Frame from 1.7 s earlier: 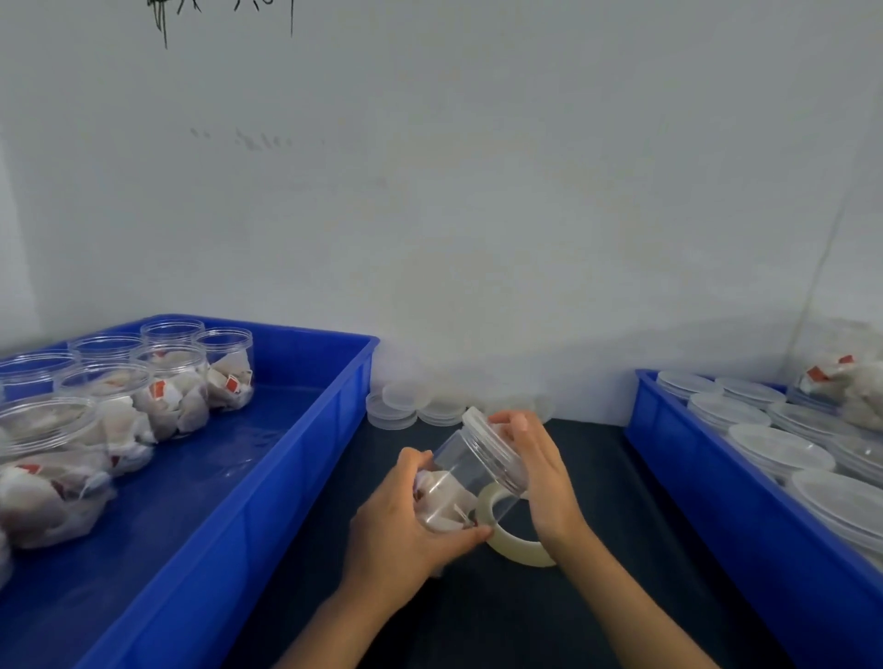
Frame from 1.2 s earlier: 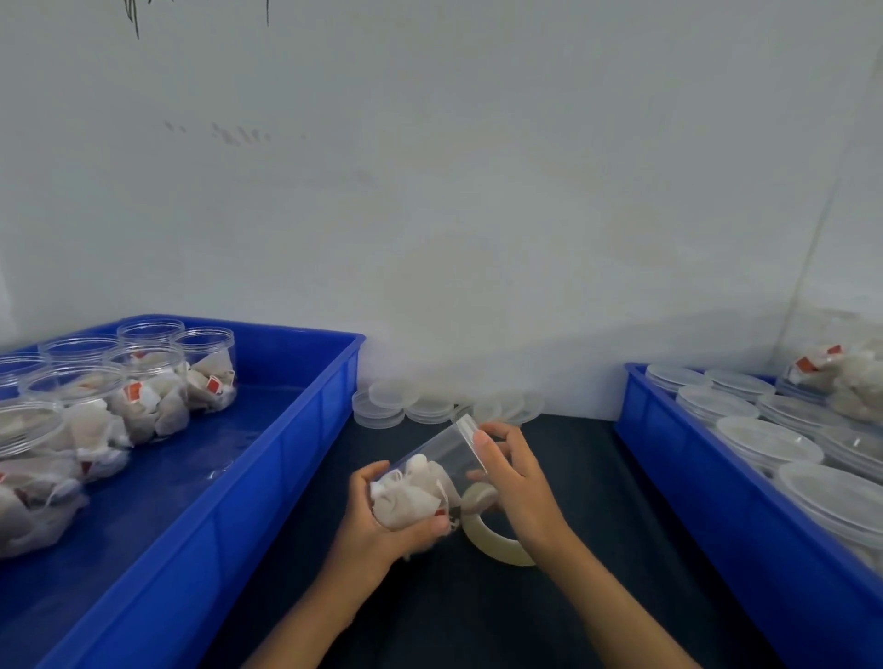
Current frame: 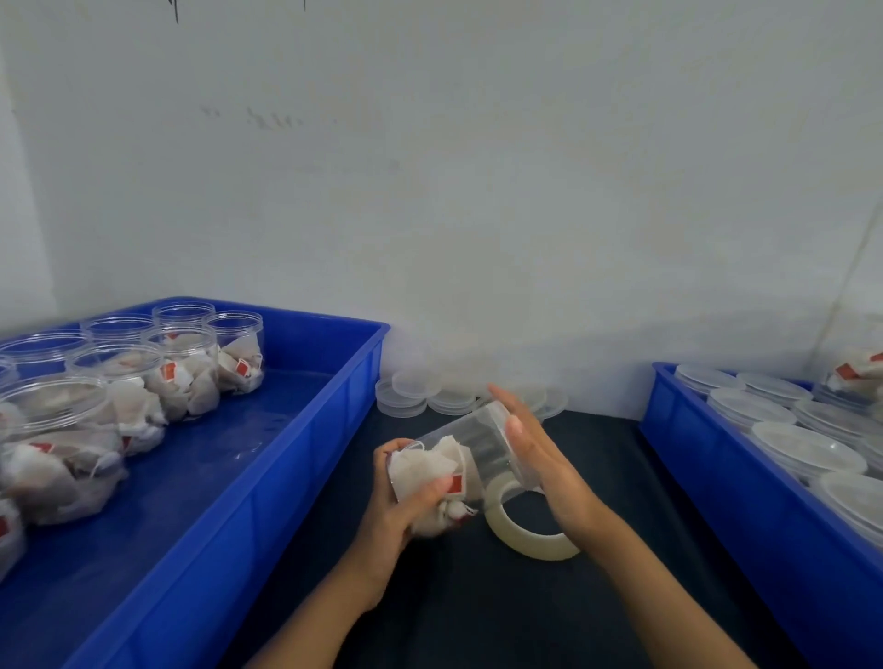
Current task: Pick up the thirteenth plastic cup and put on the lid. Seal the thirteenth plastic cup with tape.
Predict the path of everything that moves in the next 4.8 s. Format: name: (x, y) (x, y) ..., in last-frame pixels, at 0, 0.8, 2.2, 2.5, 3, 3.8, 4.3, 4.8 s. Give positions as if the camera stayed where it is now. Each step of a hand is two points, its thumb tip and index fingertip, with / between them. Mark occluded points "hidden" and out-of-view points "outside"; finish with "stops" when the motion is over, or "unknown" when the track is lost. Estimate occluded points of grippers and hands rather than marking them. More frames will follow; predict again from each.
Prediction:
clear plastic jar of tea bags: (458, 466) (475, 471) (447, 493) stops
translucent round plastic lid: (515, 443) (499, 426) (444, 439) stops
roll of clear tape: (533, 517) (533, 517) (544, 523) (556, 548) (563, 529) (561, 504) (560, 534) (551, 526)
left hand: (454, 487)/(426, 446) (495, 540)/(447, 438) (543, 544)/(568, 469) (532, 506)/(527, 459) (529, 487)/(512, 535) (541, 506)/(543, 575) (592, 534)/(566, 509) (584, 523)/(564, 504)
right hand: (503, 420)/(482, 387) (470, 423)/(470, 389) (565, 503)/(537, 521) (554, 525)/(521, 517) (605, 485)/(560, 452) (606, 472)/(573, 512) (576, 522)/(565, 521) (570, 514)/(561, 516)

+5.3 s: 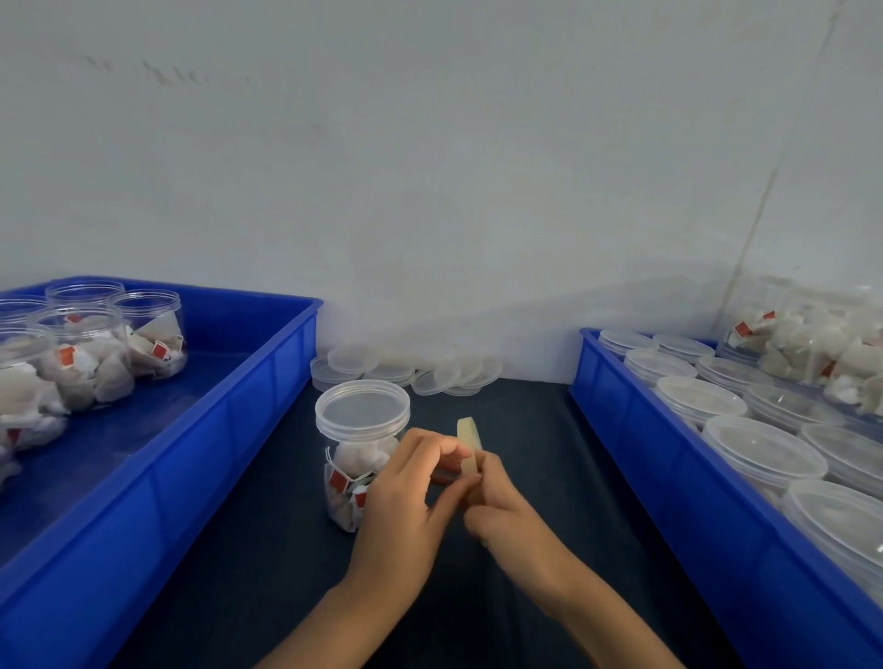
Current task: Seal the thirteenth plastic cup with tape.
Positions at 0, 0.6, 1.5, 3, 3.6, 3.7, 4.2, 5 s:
clear plastic jar of tea bags: (362, 459) (362, 459) (362, 459) (386, 477) (390, 484) (391, 484) (384, 483) (391, 486)
translucent round plastic lid: (363, 407) (363, 407) (363, 407) (383, 404) (388, 410) (388, 411) (380, 411) (388, 413)
roll of clear tape: (470, 469) (462, 478) (475, 440) (450, 419) (454, 420) (455, 420) (460, 449) (473, 458)
left hand: (468, 478)/(470, 455) (447, 468)/(441, 476) (396, 441)/(310, 366) (419, 450)/(375, 401) (427, 455)/(377, 399) (427, 458)/(378, 401) (423, 460)/(372, 398) (431, 470)/(377, 396)
right hand: (466, 526)/(449, 450) (438, 502)/(463, 415) (451, 445)/(464, 477) (417, 404)/(452, 448) (419, 402)/(439, 446) (418, 402)/(435, 446) (406, 407)/(449, 447) (419, 408)/(460, 455)

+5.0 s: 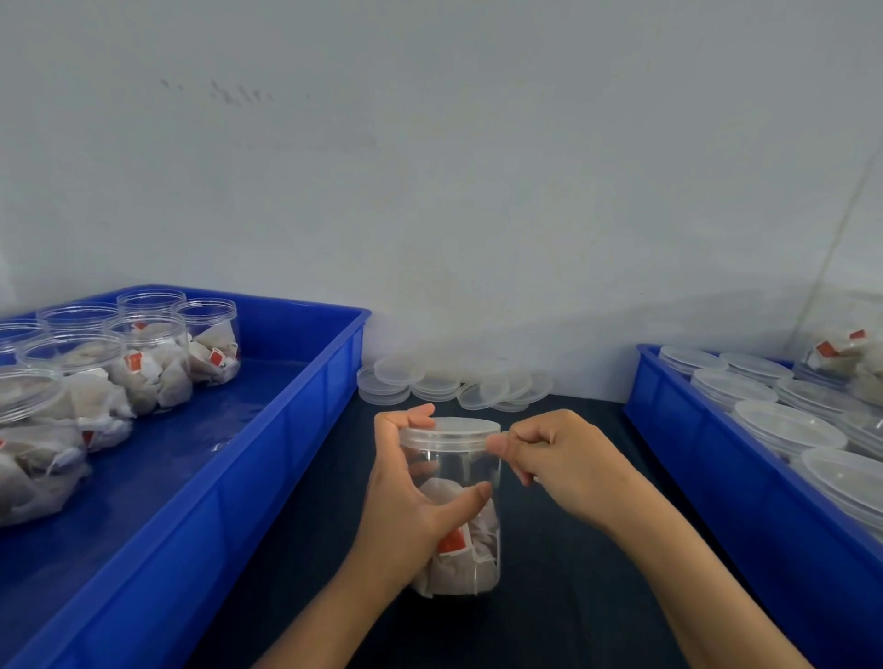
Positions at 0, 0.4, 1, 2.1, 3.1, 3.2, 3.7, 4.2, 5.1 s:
clear plastic jar of tea bags: (455, 510) (455, 512) (424, 509) (426, 513) (422, 505) (429, 511) (430, 508) (422, 500) (434, 520)
translucent round plastic lid: (450, 432) (449, 434) (433, 434) (434, 432) (427, 429) (435, 433) (444, 431) (431, 426) (448, 440)
roll of clear tape: (543, 484) (550, 489) (541, 510) (522, 502) hidden hidden (542, 502) (530, 518) (542, 496)
left hand: (497, 495)/(439, 413) (499, 462)/(436, 420) (455, 468)/(421, 423) (430, 434)/(416, 413) (469, 453)/(432, 421) (457, 459)/(442, 426) (433, 441)/(417, 427) (475, 445)/(417, 420) (457, 447)/(458, 451)
right hand: (483, 428)/(529, 480) (477, 438)/(502, 493) (496, 457)/(535, 513) (474, 439)/(498, 487) (480, 444)/(549, 474) (482, 444)/(547, 473) (478, 441)/(460, 430) (473, 447)/(449, 448) (483, 451)/(464, 413)

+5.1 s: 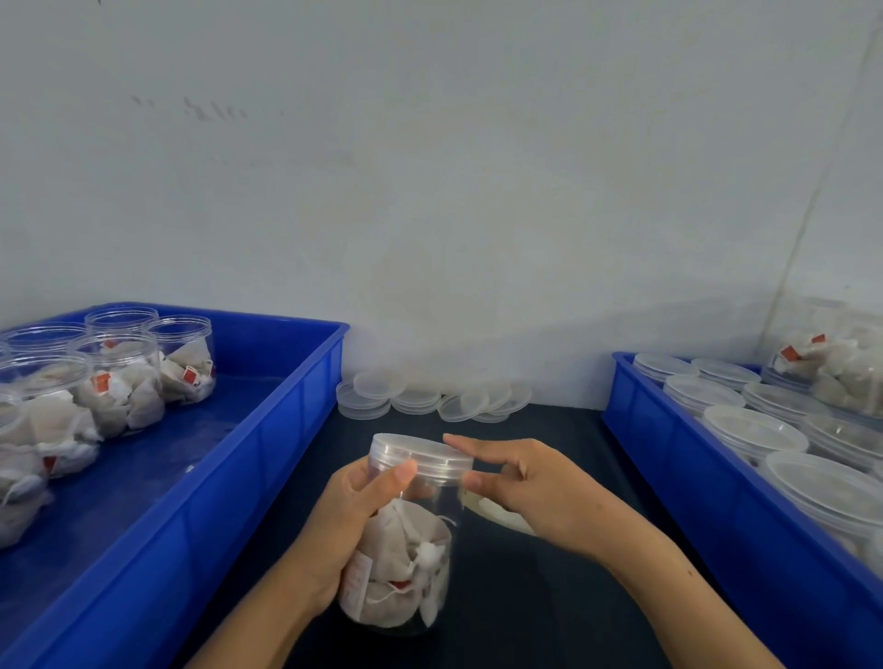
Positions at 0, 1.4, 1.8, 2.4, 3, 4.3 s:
clear plastic jar of tea bags: (406, 538) (401, 534) (411, 525) (376, 525) (390, 537) (394, 541)
translucent round plastic lid: (421, 455) (413, 452) (418, 446) (380, 446) (399, 453) (396, 456)
roll of clear tape: (516, 509) (501, 498) (502, 511) (482, 516) (494, 497) (496, 468)
left hand: (428, 463)/(432, 466) (417, 473)/(411, 450) (422, 446)/(392, 394) (401, 471)/(388, 429) (409, 462)/(400, 445) (406, 502)/(397, 435)
right hand: (456, 465)/(438, 428) (457, 467)/(427, 441) (456, 460)/(437, 443) (434, 465)/(438, 441) (445, 465)/(425, 462) (450, 459)/(414, 440)

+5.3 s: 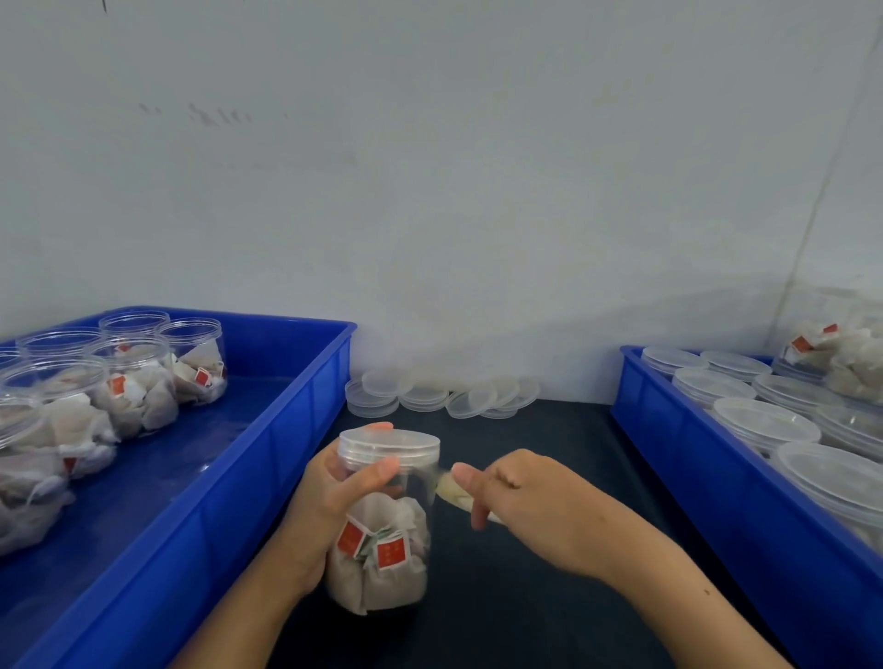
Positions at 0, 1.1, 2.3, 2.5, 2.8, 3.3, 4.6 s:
clear plastic jar of tea bags: (384, 524) (400, 517) (399, 502) (402, 503) (402, 504) (404, 506) (432, 523)
translucent round plastic lid: (389, 444) (413, 443) (416, 452) (417, 453) (423, 457) (428, 459) (442, 461)
roll of clear tape: (486, 501) hidden (479, 485) (479, 481) hidden hidden hidden
left hand: (407, 480)/(403, 424) (424, 469)/(381, 383) (474, 493)/(406, 422) (476, 496)/(405, 425) (476, 504)/(409, 433) (476, 510)/(415, 437) (494, 518)/(426, 440)
right hand: (447, 460)/(481, 528) (459, 451)/(500, 499) (466, 473)/(475, 504) (466, 470)/(472, 494) (474, 479)/(477, 504) (481, 478)/(482, 499) (479, 437)/(503, 484)

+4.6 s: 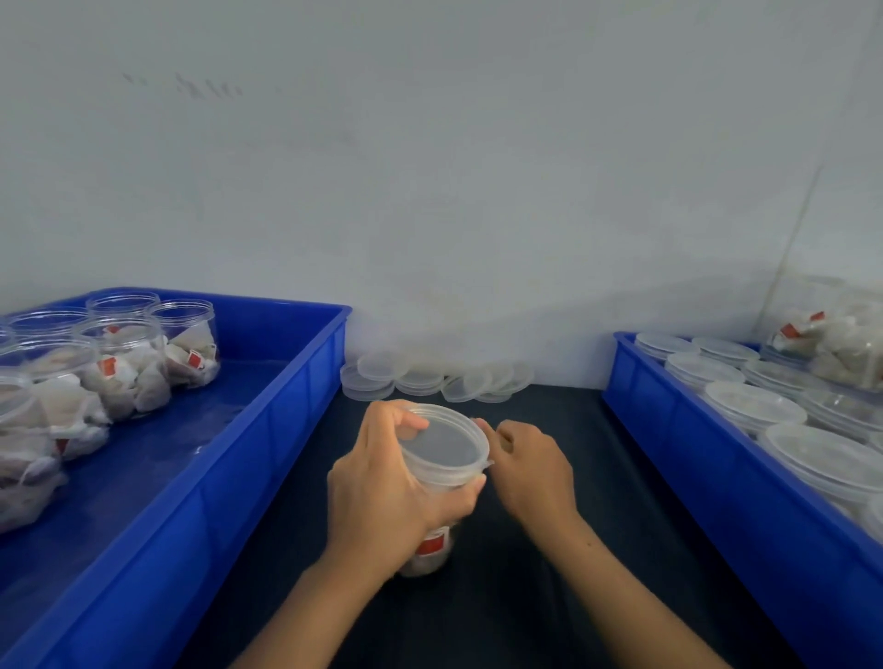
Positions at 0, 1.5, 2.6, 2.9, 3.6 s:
clear plastic jar of tea bags: (433, 499) (583, 375) (737, 303) (715, 305) (689, 309)
translucent round plastic lid: (443, 440) (574, 309) (748, 257) (727, 264) (698, 270)
left hand: (494, 495)/(427, 419) (649, 338)/(536, 275) (742, 302)/(697, 275) (696, 305)/(673, 285) (677, 314)/(659, 292)
right hand: (477, 418)/(500, 464) (627, 308)/(596, 288) (719, 275)/(770, 244) (700, 278)/(750, 249) (674, 288)/(712, 273)

